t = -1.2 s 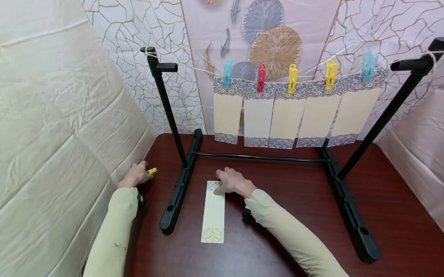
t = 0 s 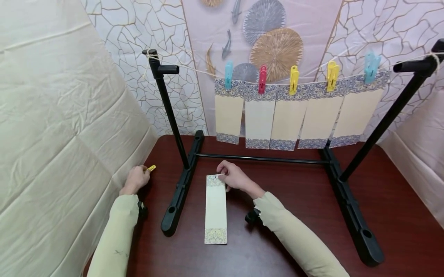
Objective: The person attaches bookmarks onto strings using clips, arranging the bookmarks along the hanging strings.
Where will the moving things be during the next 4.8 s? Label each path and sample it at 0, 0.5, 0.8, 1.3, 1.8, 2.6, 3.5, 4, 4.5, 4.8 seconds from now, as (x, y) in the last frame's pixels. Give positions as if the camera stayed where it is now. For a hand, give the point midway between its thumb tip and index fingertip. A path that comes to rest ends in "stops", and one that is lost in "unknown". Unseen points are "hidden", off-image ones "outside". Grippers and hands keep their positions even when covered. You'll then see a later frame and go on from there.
cream bookmark with patterned ends: (216, 209) (216, 202) (216, 198) (214, 192) (211, 179) (212, 167) (214, 152) (212, 138) (209, 128) (209, 123)
yellow clothespin: (151, 168) (154, 160) (153, 153) (149, 137) (149, 119) (154, 91) (168, 53) (183, 50) (192, 61) (194, 65)
left hand: (154, 169) (157, 161) (155, 153) (149, 136) (149, 117) (154, 86) (172, 50) (189, 48) (199, 54) (202, 57)
right hand: (223, 173) (221, 166) (220, 162) (217, 154) (213, 146) (214, 135) (215, 119) (216, 105) (214, 95) (214, 90)

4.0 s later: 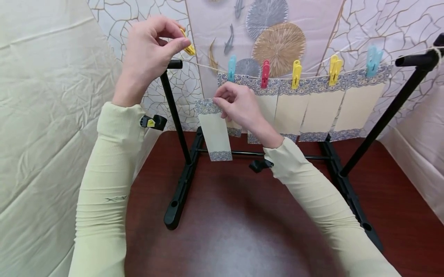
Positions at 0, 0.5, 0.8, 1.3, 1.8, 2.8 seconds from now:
cream bookmark with patterned ends: (215, 132) (212, 122) (212, 117) (208, 110) (207, 106) (203, 103)
yellow clothespin: (187, 45) (196, 56) (198, 60) (198, 67) (202, 69) (201, 71)
left hand: (193, 43) (202, 49) (206, 52) (208, 57) (211, 59) (211, 63)
right hand: (219, 100) (217, 90) (217, 85) (216, 79) stops

